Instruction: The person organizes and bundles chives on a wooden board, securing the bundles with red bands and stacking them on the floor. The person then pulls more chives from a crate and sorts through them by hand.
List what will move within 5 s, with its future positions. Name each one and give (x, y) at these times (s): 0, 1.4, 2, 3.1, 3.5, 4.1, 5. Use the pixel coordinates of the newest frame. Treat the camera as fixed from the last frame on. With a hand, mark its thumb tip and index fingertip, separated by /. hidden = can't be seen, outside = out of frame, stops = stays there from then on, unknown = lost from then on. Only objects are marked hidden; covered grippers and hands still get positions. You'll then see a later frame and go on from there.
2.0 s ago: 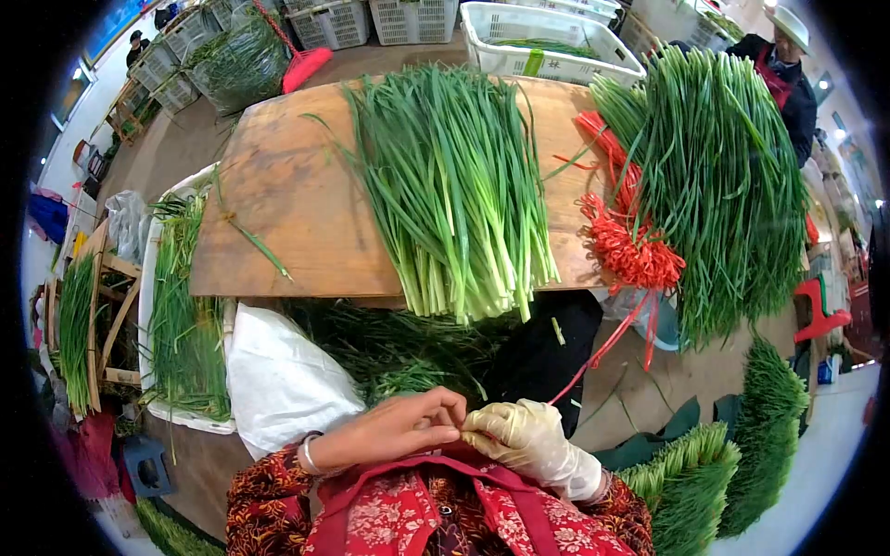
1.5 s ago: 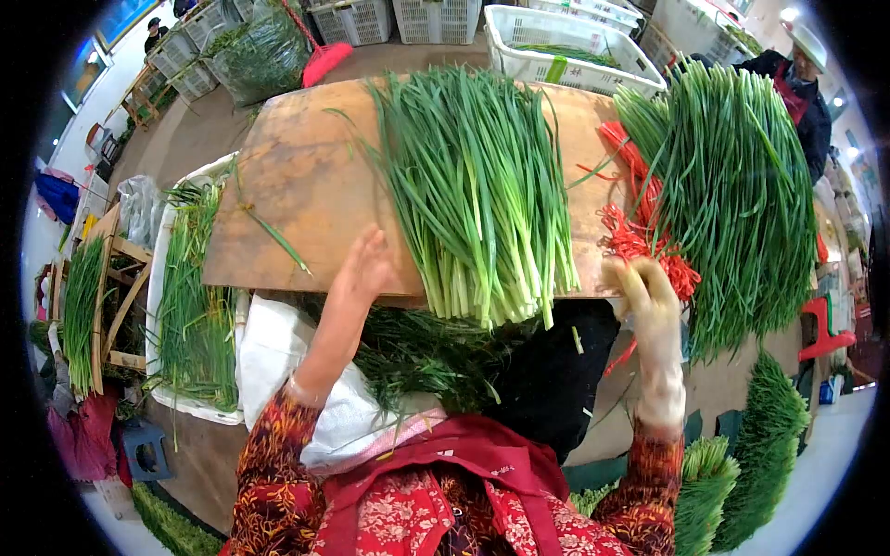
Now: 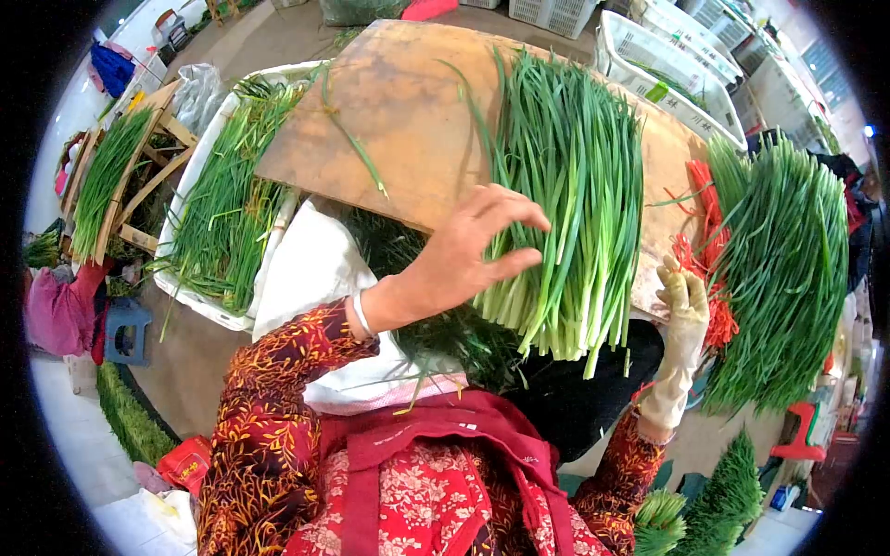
bunch of green chives: (563, 208) (563, 208) (563, 208) (550, 234) stops
red tie band: (640, 393) (653, 385) hidden hidden hidden (636, 351) (451, 259)
left hand: (531, 259)/(533, 215) (542, 365)/(540, 332) (488, 227)/(473, 188) (511, 209)/(500, 189) (426, 207)/(445, 198) (510, 312)/(523, 303) (418, 248)/(432, 253)
right hand: (671, 275)/(668, 271) (677, 318)/(679, 303) (665, 282)/(662, 277) (625, 256)/(616, 249) (656, 282)/(645, 285) (596, 336)/(573, 329) (634, 309)/(628, 324)

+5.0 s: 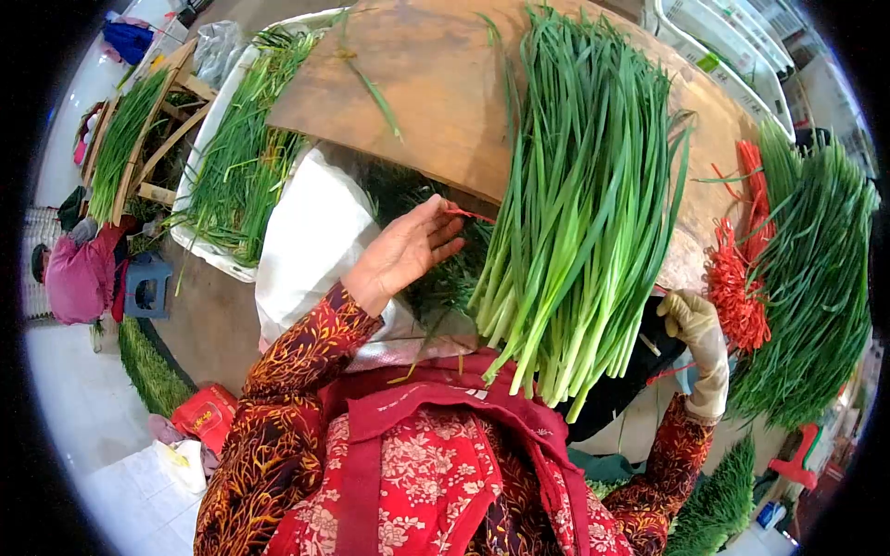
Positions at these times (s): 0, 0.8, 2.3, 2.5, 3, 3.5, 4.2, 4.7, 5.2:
bunch of green chives: (581, 208) (548, 140) (546, 110) (529, 121) (538, 115) (565, 98) (559, 120) (566, 155) (562, 179)
red tie band: (470, 215) hidden hidden (482, 122) (479, 108) (475, 95) (431, 40) (434, 92) (443, 105)
left hand: (434, 202)/(450, 208) (568, 115)/(531, 84) (485, 164)/(484, 89) (497, 164)/(474, 83) (483, 156)/(470, 84) (497, 162)/(491, 91) (497, 157)/(512, 101) (439, 104)/(467, 91) (429, 111)/(435, 106)
right hand: (667, 294)/(659, 309) (608, 150)/(600, 177) (426, 93)/(446, 121) (509, 29)/(504, 50) (479, 138)/(488, 127) (483, 122)/(486, 118) (450, 59)/(457, 60) (454, 107)/(466, 108) (458, 114)/(467, 114)

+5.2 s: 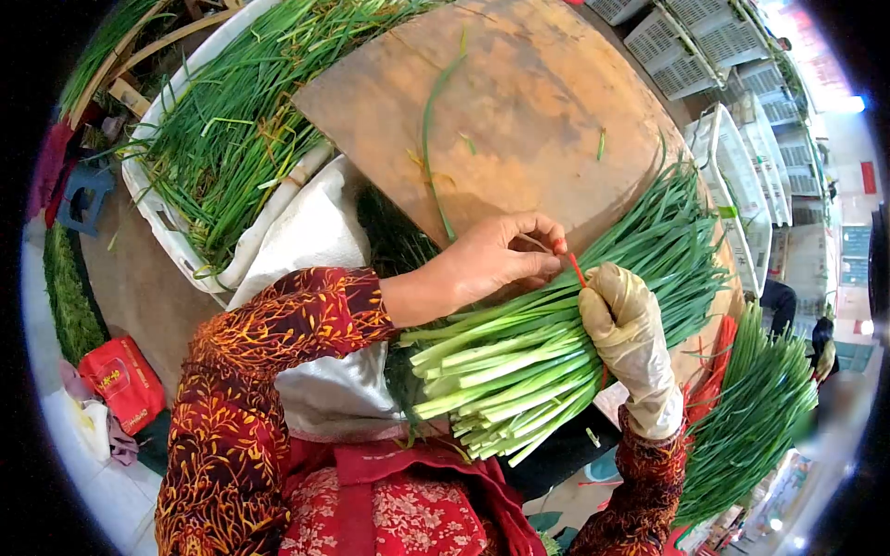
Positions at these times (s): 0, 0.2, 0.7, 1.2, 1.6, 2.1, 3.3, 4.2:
bunch of green chives: (584, 309) (575, 306) (569, 311) (570, 312) (571, 304) (624, 319) (660, 306) (619, 322)
red tie band: (576, 270) (572, 269) (567, 262) (565, 261) (566, 269) (615, 328) (594, 294) (584, 325)
left hand: (558, 265)/(562, 256) (561, 264)/(559, 254) (557, 268)/(548, 237) (556, 268)/(564, 254) (554, 274)/(557, 261) (619, 253)/(627, 244) (578, 334)/(618, 238) (599, 309)/(565, 252)
right hand: (587, 293)/(599, 306) (583, 291)/(595, 304) (577, 286)/(586, 295) (573, 280)/(581, 287) (574, 281)/(579, 285) (618, 286)/(610, 258) (621, 275)/(624, 263) (564, 387)/(532, 347)

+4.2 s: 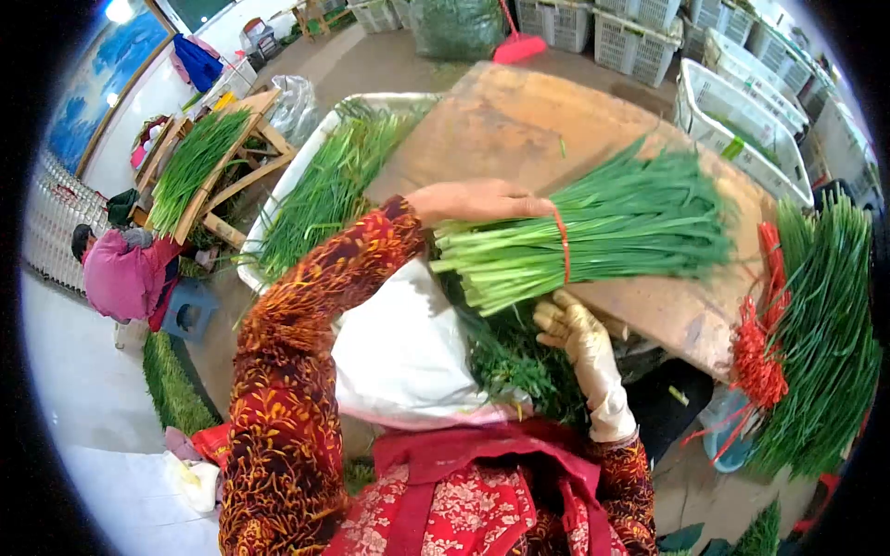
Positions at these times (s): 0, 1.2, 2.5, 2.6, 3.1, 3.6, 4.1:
bunch of green chives: (591, 234) (586, 272) (757, 159) (757, 150) (743, 186) (761, 207) (748, 188)
red tie band: (565, 247) (602, 358) (732, 249) (724, 240) (678, 255) (678, 246) (687, 233)
left hand: (544, 216)/(534, 210) (566, 354)/(590, 338) (747, 284)/(714, 155) (739, 271)/(706, 142) (676, 282)/(666, 184) (684, 282)/(676, 185) (675, 270)/(685, 180)
right hand: (578, 306)/(557, 298) (592, 388)/(641, 335) (731, 305)/(759, 187) (725, 284)/(748, 185) (686, 279)/(700, 234) (704, 283)/(691, 269) (691, 263)/(693, 240)

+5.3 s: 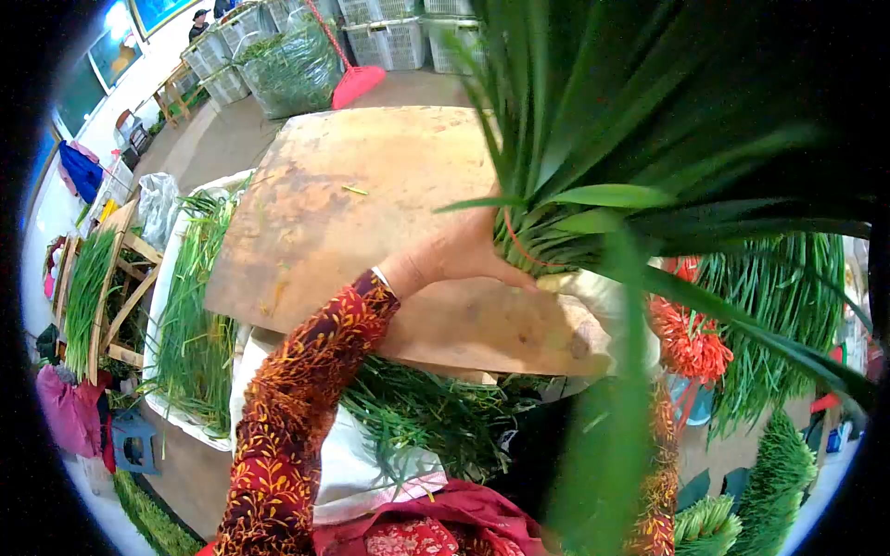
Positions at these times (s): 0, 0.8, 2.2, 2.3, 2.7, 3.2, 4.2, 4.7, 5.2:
bunch of green chives: (591, 160) (598, 185) (612, 139) (617, 141) (609, 150) (623, 164) (332, 307) (387, 289) (384, 287)
red tie band: (523, 249) (522, 274) (564, 239) (567, 236) (553, 249) (523, 249) (403, 293) (428, 330) (423, 328)
left hand: (528, 294)/(521, 182) (506, 229)/(506, 192) (504, 199)/(536, 196) (528, 221)/(533, 190) (545, 293)/(544, 186) unknown
right hand: (541, 292)/(552, 239) (555, 298)/(557, 242) (535, 253)/(564, 209) (542, 253)/(571, 210) (537, 267)/(562, 218) (537, 283)/(554, 246) (449, 316)/(424, 213) (569, 245)/(538, 219) (508, 305)/(523, 294)

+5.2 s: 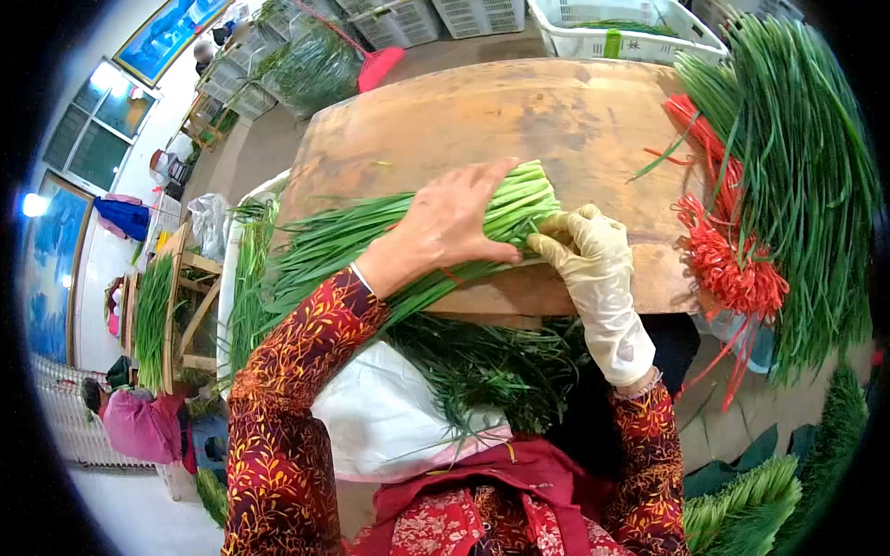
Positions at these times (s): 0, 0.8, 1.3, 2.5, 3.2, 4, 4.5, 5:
bunch of green chives: (410, 243) (400, 244) (396, 246) (382, 273) (367, 271) (363, 245) (378, 269) (380, 264)
red tie band: (451, 277) (446, 278) (449, 277) (437, 261) (452, 254) (430, 214) (470, 238) (447, 222)
left hand: (512, 253)/(512, 158) (513, 253)/(508, 161) (511, 251)/(506, 159) (477, 187)/(464, 129) (378, 235)/(362, 174) (445, 246)/(425, 158) (468, 283)/(433, 183) (454, 261)/(431, 183)
right hand: (533, 243)/(548, 230) (577, 206)/(586, 203) (802, 349)/(797, 330) (597, 423)/(595, 405) (408, 215)/(415, 194) (385, 246)/(411, 260) (500, 299)/(492, 291) (424, 264)/(418, 255)

